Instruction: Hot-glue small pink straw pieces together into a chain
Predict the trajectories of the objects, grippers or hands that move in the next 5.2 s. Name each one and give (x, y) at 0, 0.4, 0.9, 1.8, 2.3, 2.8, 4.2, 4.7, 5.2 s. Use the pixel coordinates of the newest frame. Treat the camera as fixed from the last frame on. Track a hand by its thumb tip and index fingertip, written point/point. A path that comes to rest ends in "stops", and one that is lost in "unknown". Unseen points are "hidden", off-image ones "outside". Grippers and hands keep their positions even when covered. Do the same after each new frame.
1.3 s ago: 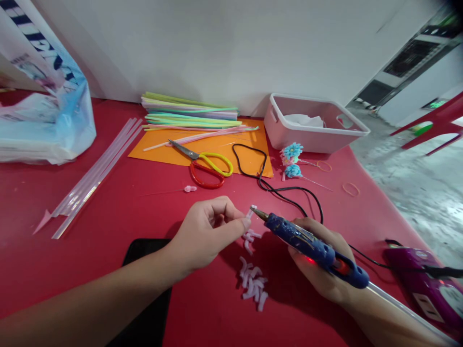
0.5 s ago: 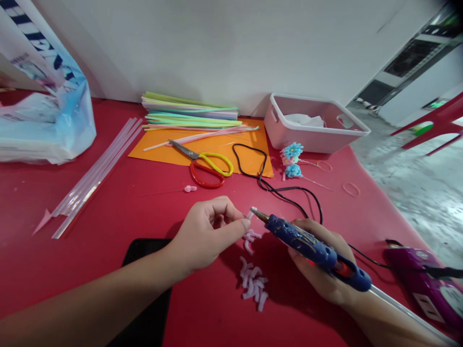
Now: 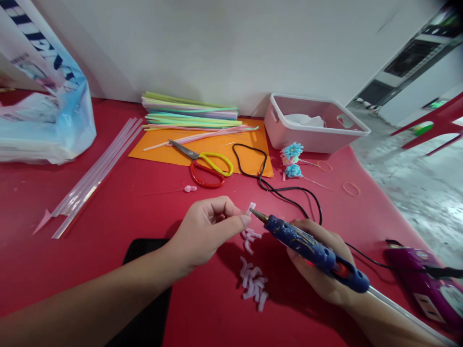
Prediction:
blue hot glue gun: (311, 250) (311, 246) (308, 246) (308, 249) (308, 247) (309, 243) (308, 215) (310, 215) (322, 213)
small pink straw piece: (250, 210) (253, 204) (251, 206) (252, 206) (254, 209) (252, 210) (273, 254) (271, 252) (276, 244)
left hand: (252, 217)/(236, 229) (252, 213)/(241, 226) (248, 213)/(239, 226) (251, 214)/(239, 227) (249, 215)/(238, 230) (246, 217)/(236, 230) (275, 259)/(269, 251) (271, 257)/(267, 251) (267, 243)/(266, 246)
right hand: (291, 246)/(288, 246) (290, 244)/(289, 242) (289, 248)/(288, 243) (290, 247)/(287, 245) (290, 248)/(289, 245) (293, 243)/(289, 242) (282, 243)/(275, 220) (281, 240)/(277, 219) (292, 230)/(282, 222)

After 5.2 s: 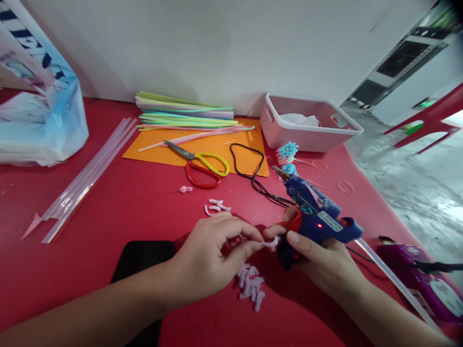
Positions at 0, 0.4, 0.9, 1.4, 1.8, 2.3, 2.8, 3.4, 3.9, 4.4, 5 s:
blue hot glue gun: (315, 212) (310, 238) (303, 244) (309, 242) (307, 246) (307, 246) (308, 246) (308, 245) (305, 247) (306, 243) (299, 232)
small pink straw piece: (271, 244) (247, 203) (247, 205) (247, 205) (247, 206) (247, 206) (247, 207) (247, 205) (245, 206) (245, 203) (249, 209)
left hand: (262, 243)/(261, 246) (248, 209)/(245, 215) (248, 210)/(244, 218) (246, 209)/(243, 217) (248, 210)/(243, 218) (247, 209)/(242, 217) (248, 210)/(241, 222) (249, 209)/(241, 219) (249, 209)/(240, 219) (247, 207)/(238, 216) (255, 215)/(242, 218)
right hand: (286, 229)/(278, 221) (285, 235)/(286, 232) (286, 242)/(286, 241) (290, 242)/(288, 240) (289, 242)/(286, 241) (289, 247)/(285, 243) (291, 246)/(285, 244) (290, 245)/(285, 241) (287, 244)/(284, 241) (289, 241)/(286, 238) (286, 238)/(286, 235)

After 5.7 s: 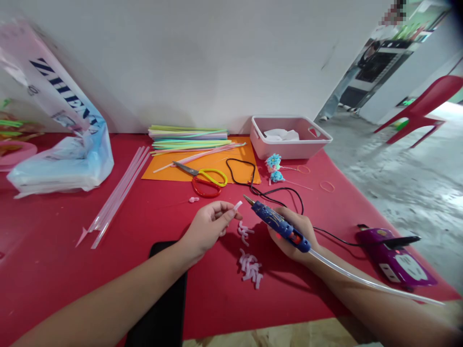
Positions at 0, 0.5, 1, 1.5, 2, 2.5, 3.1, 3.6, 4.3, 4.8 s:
small pink straw piece: (238, 205) (235, 204) (230, 197) (238, 204) stops
left hand: (242, 210)/(234, 215) (240, 207)/(229, 212) (235, 201)/(230, 208) (240, 206)/(235, 215) (242, 206)/(235, 215) (242, 208)/(236, 215) (238, 207)/(234, 212) stops

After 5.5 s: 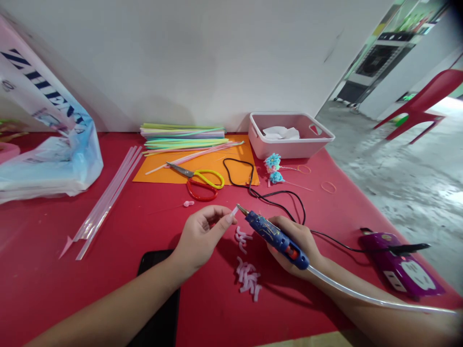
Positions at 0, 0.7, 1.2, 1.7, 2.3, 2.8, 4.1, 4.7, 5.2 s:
blue hot glue gun: (275, 238) (272, 245) (273, 245) (274, 243) (276, 240) (276, 244) (278, 231) (277, 228) (276, 227)
small pink straw piece: (234, 212) (237, 209) (237, 209) (236, 209) (236, 213) (239, 210) (218, 215) hidden hidden
black smartphone: (154, 299) (154, 299) (154, 299) (154, 299) (154, 299) (154, 299) (154, 299) (159, 305) (160, 271)
left hand: (235, 215)/(232, 221) (235, 216)/(234, 221) (234, 215)/(235, 221) (234, 215)/(231, 221) (233, 215)/(231, 219) (233, 216)/(231, 220) (209, 218)/(215, 217) (168, 294)/(145, 254) (174, 251)/(171, 245)
right hand: (268, 242)/(265, 233) (266, 247)/(263, 239) (266, 245)/(264, 239) (266, 245)/(264, 236) (270, 244)/(267, 235) (269, 244)/(268, 238) (275, 235)/(271, 228) (275, 233)/(272, 227) (268, 231)/(270, 227)

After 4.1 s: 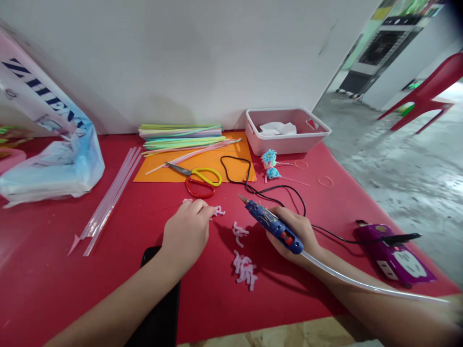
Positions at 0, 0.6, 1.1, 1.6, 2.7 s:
blue hot glue gun: (272, 225) (271, 223) (270, 221) (256, 234) (276, 223)
black smartphone: (158, 296) (161, 295) (160, 264) (172, 252) (161, 250)
left hand: (206, 214)/(213, 213) (169, 286)/(148, 250) (173, 246)/(170, 240) (149, 224)/(168, 225) (173, 237)/(159, 217)
right hand: (270, 229)/(266, 222) (270, 227)/(266, 221) (263, 226)/(265, 221) (259, 236)/(256, 229) (255, 227)/(263, 222)

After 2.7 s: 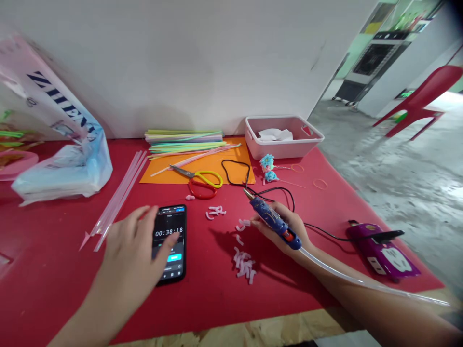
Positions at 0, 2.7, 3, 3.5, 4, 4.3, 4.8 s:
blue hot glue gun: (274, 221) (288, 220) (285, 218) (280, 221) (280, 218) (285, 212) (286, 212)
left hand: (180, 232)/(166, 214) (250, 233)/(246, 233) (243, 226)/(240, 227) (250, 234)/(242, 232) (246, 233)/(240, 227) (163, 214)/(163, 206) (152, 220)/(154, 205)
right hand: (255, 225)/(262, 221) (256, 225)/(262, 223) (256, 226)/(263, 224) (251, 230)/(254, 226) (252, 226)/(258, 225) (256, 218)/(263, 222) (255, 217)/(262, 221)

